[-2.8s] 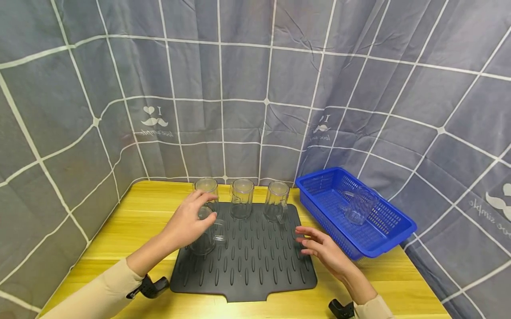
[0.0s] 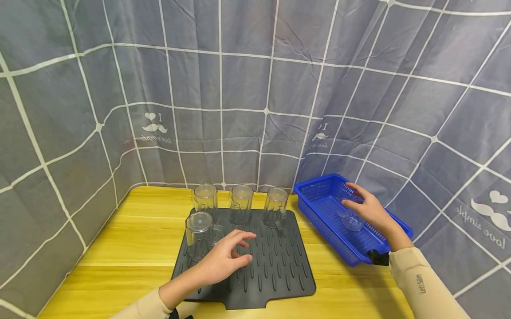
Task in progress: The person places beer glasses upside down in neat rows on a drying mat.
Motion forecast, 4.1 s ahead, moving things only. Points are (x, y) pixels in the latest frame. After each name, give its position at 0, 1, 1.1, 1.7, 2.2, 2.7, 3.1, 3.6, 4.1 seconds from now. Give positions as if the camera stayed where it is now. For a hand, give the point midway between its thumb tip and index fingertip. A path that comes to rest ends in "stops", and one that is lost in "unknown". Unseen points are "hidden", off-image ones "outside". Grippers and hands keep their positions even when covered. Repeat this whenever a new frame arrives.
clear glass beer mug: (357, 215) (357, 215) (357, 215) (357, 215) (358, 213) (358, 214) (357, 215) (354, 209) (349, 199)
right hand: (342, 191) (353, 194) (355, 194) (357, 199) (356, 200) (356, 200) (356, 200) (356, 194) (351, 185)

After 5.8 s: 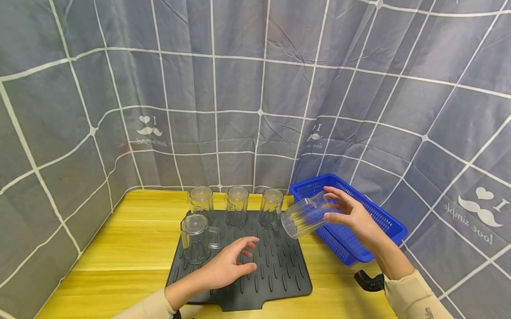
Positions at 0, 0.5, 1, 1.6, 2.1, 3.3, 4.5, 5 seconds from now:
clear glass beer mug: (307, 215) (290, 225) (278, 231) (272, 232) (269, 233) (256, 232) (247, 237) (245, 238)
left hand: (257, 251) (255, 243) (253, 237) (251, 234) (250, 232) (252, 219) (251, 226) (249, 226)
right hand: (322, 201) (308, 209) (298, 217) (291, 221) (288, 226) (291, 227) (291, 236) (291, 236)

